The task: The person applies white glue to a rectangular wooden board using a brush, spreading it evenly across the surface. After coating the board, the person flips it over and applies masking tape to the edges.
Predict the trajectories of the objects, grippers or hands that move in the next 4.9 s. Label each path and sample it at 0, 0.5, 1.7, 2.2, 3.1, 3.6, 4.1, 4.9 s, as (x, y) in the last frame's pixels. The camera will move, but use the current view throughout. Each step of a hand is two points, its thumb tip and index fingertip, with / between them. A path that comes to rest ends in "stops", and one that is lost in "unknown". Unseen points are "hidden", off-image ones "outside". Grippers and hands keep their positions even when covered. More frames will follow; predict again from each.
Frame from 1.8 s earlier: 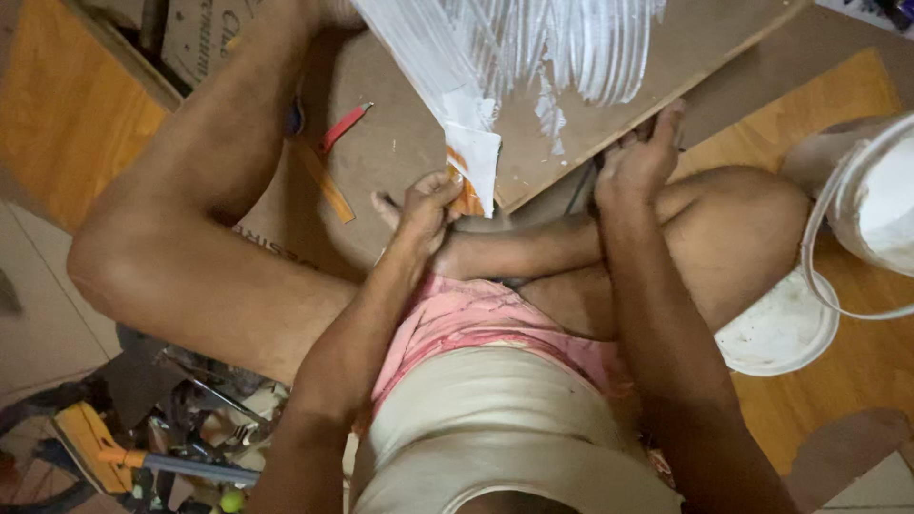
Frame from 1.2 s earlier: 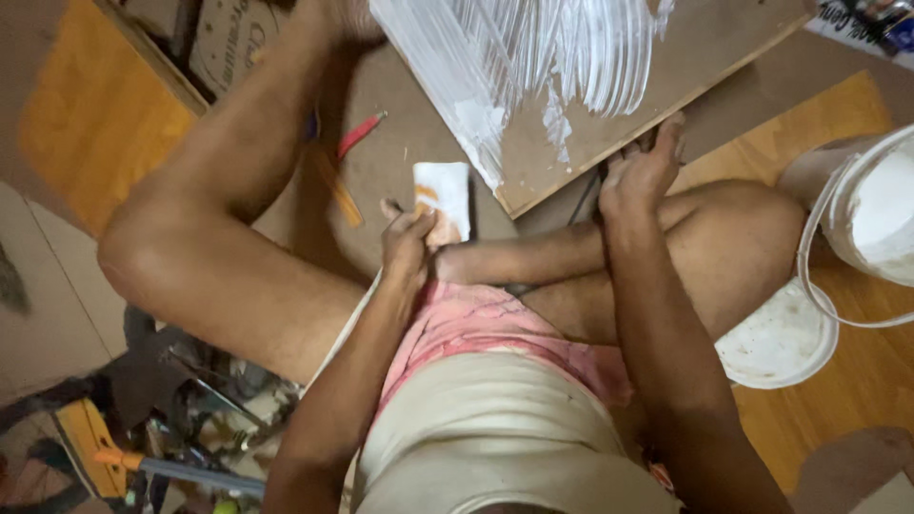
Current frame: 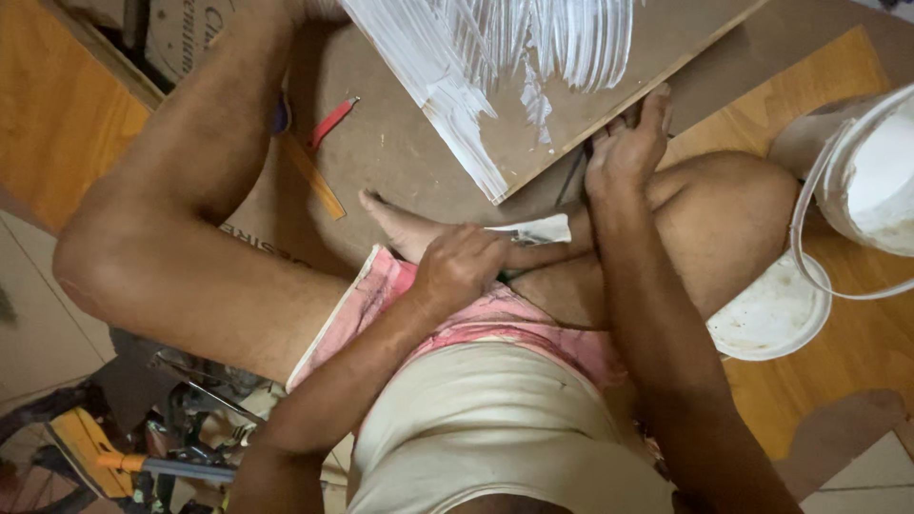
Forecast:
rectangular wooden board coated with glue: (536, 31) (527, 38) outside (547, 10) (583, 30) stops
flat orange glue spreader: (531, 231) (529, 233) (384, 130) (368, 45) (549, 129) outside outside (548, 79)
white plastic glue bucket: (857, 171) (857, 171) (857, 171) (857, 171) (857, 171) outside outside outside
left hand: (494, 247)/(501, 235) (496, 257)/(505, 246) (387, 148)/(387, 135) (361, 66)/(372, 49) (509, 134)/(513, 129) (884, 158)/(867, 160) outside (513, 117)/(528, 107)
right hand: (662, 92)/(653, 75) (660, 93)/(649, 80) (769, 32)/(783, 20) (777, 82)/(746, 83) (899, 321)/outside outside outside outside

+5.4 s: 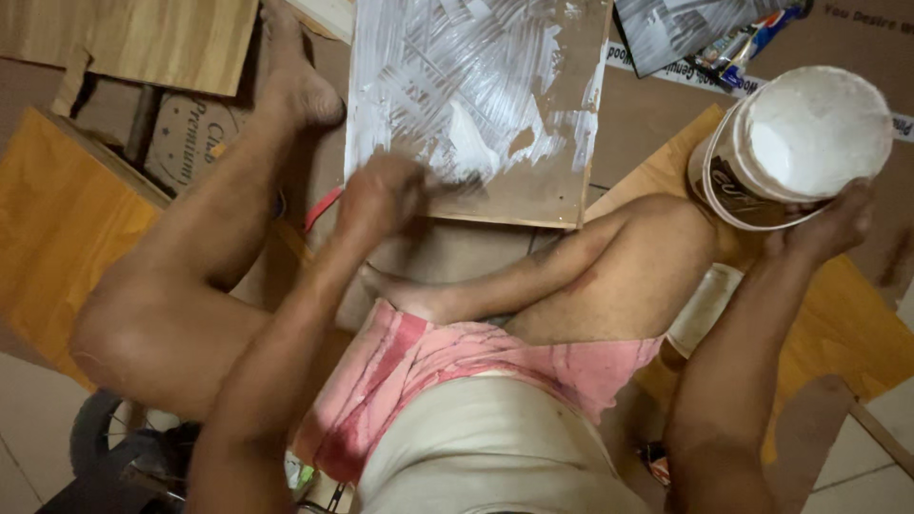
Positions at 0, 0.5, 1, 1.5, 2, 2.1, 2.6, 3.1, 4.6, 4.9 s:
flat orange glue spreader: (454, 188) (465, 213) (392, 214) (372, 205) (361, 236) (365, 246) (367, 248) (385, 230) (526, 174) (395, 114)
white plastic glue bucket: (800, 143) (744, 149) stops
left hand: (417, 185)/(424, 173) (436, 216)/(441, 215) (361, 230)/(370, 221) (347, 216)/(354, 210) (340, 257)/(347, 246) (334, 262)/(345, 245) (346, 276)/(348, 261) (360, 260)/(364, 248) (490, 198)/(495, 187) (376, 142)/(375, 135)
right hand: (869, 184)/(849, 176) (869, 249)/(870, 243) (643, 218)/(668, 198) (617, 196)/(641, 177) (616, 192)/(636, 171) (620, 192)/(637, 170) (624, 190)/(636, 168) (621, 188)/(628, 171) (616, 115)/(621, 95) (612, 114)/(618, 95)

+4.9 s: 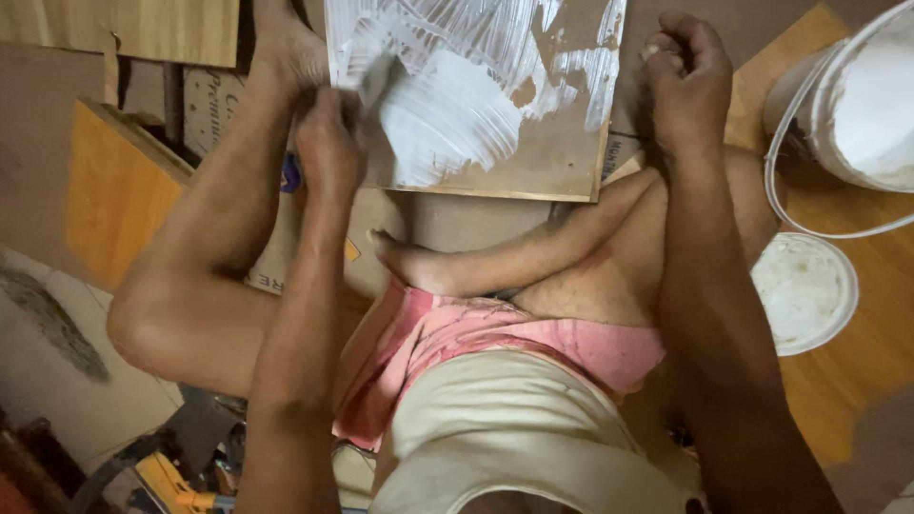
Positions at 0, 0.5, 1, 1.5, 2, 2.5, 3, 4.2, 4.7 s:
flat orange glue spreader: (376, 83) (398, 126) (350, 125) (492, 152) (516, 186) (387, 183) (522, 192) (519, 167) (478, 224)
left hand: (357, 119)/(356, 110) (374, 161)/(378, 145) (342, 160)/(337, 149) (461, 187)/(463, 162) (482, 222)/(487, 207) (384, 225)/(386, 215) (490, 236)/(495, 214) (475, 201)/(489, 184) (444, 272)/(447, 256)
right hand: (653, 54)/(665, 22) (649, 54)/(658, 24) (651, 59)/(657, 25) (655, 55)/(665, 26) (643, 62)/(652, 33) (640, 65)/(648, 34) (639, 60)/(648, 31) (639, 62)/(639, 57) (629, 56)/(635, 69)

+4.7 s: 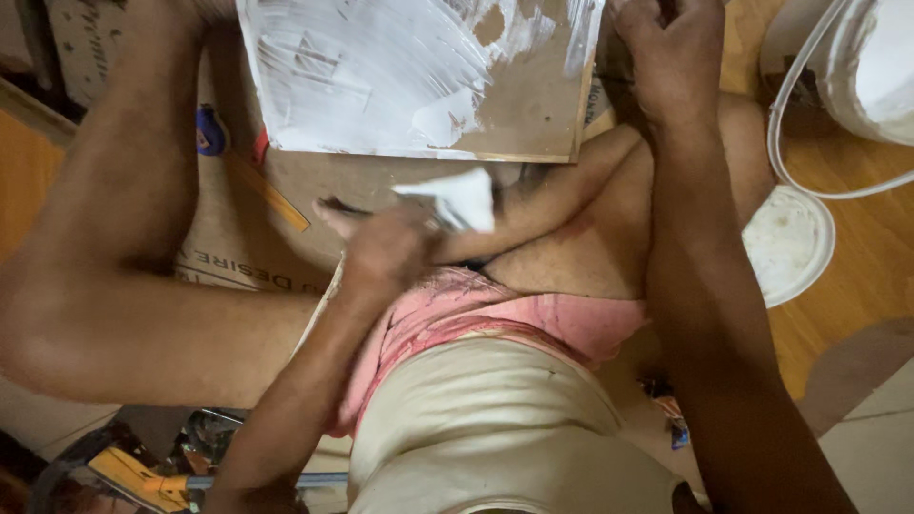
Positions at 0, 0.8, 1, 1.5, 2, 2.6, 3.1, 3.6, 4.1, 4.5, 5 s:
flat orange glue spreader: (454, 201) (509, 154) (501, 175) (287, 66) (565, 40) (873, 20) outside outside outside outside outside
left hand: (419, 255)/(422, 238) (472, 204)/(475, 193) (476, 219)/(481, 201) (284, 109)/(273, 85) (525, 105)/(534, 81) (906, 36)/(883, 42) outside outside outside outside outside
right hand: (630, 2)/(636, 18) (628, 8)/outside (630, 12)/outside (560, 21)/outside outside outside outside outside outside outside outside

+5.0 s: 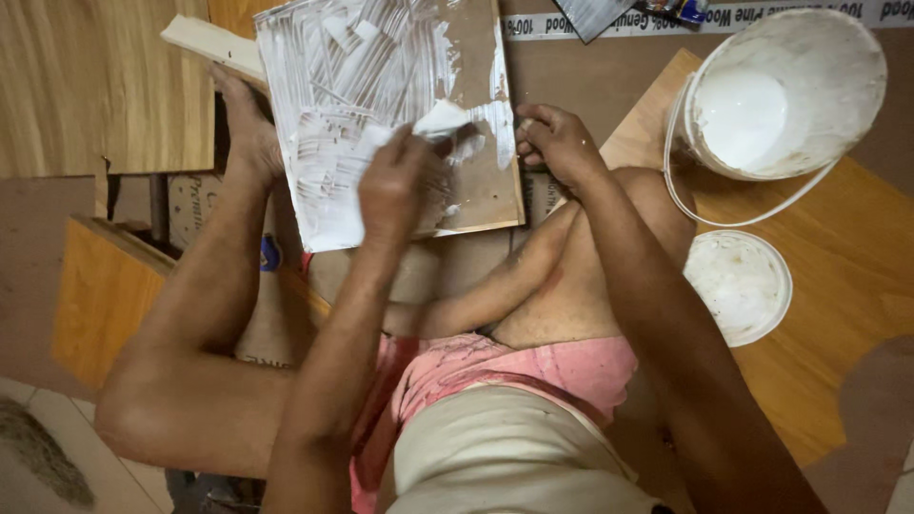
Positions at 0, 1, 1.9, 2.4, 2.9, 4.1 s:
flat orange glue spreader: (446, 128) (475, 228) (473, 244) (416, 195) (446, 160) (504, 221)
left hand: (416, 162)/(418, 143) (449, 250)/(462, 230) (455, 269)/(458, 255) (407, 220)/(400, 207) (437, 196)/(434, 185) (491, 258)/(496, 244)
right hand: (525, 128)/(517, 113) (526, 128)/(519, 114) (525, 122)/(520, 108) (527, 124)/(521, 107) (531, 125)/(524, 110) (568, 101)/(557, 98)

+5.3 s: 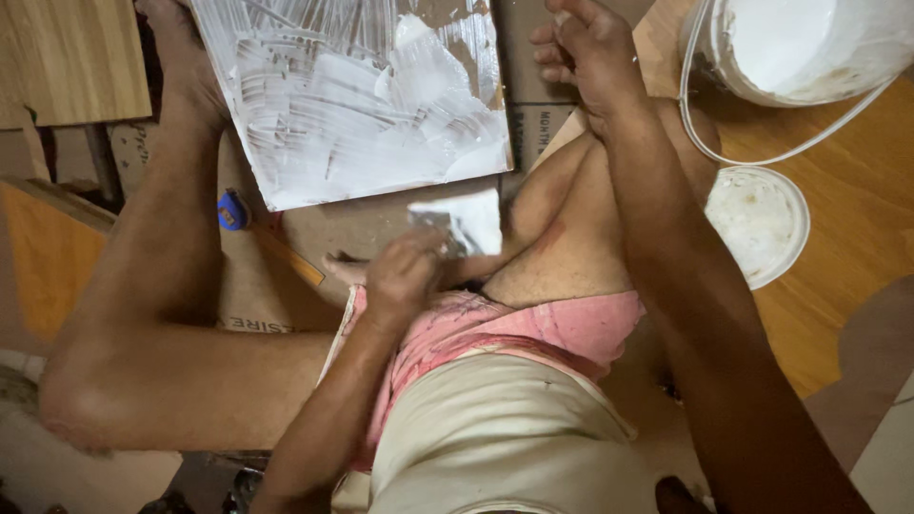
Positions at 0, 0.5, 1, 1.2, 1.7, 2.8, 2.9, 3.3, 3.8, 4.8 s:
rectangular wooden board coated with glue: (350, 54) (350, 54) (384, 62) (397, 17) (400, 18) (418, 43) stops
flat orange glue spreader: (460, 224) (362, 220) (304, 186) (222, 55) outside (312, 192) (309, 193) (303, 201) (293, 118) (346, 155)
left hand: (448, 237)/(438, 249) (368, 249)/(362, 239) (309, 207)/(303, 190) (232, 81)/(228, 60) (257, 4)/outside (291, 215)/(287, 210) (295, 220)/(290, 207) (290, 230)/(285, 219) (282, 145)/(280, 144) (328, 198)/(326, 181)
right hand: (562, 16)/(549, 6) (536, 1)/outside (583, 11)/(508, 13) (564, 101)/(507, 95) (474, 176)/(468, 176) (469, 171)/(466, 173) (468, 169)/(468, 175) (472, 171)/(464, 161) (489, 165)/(488, 155) (474, 189)/(468, 167)

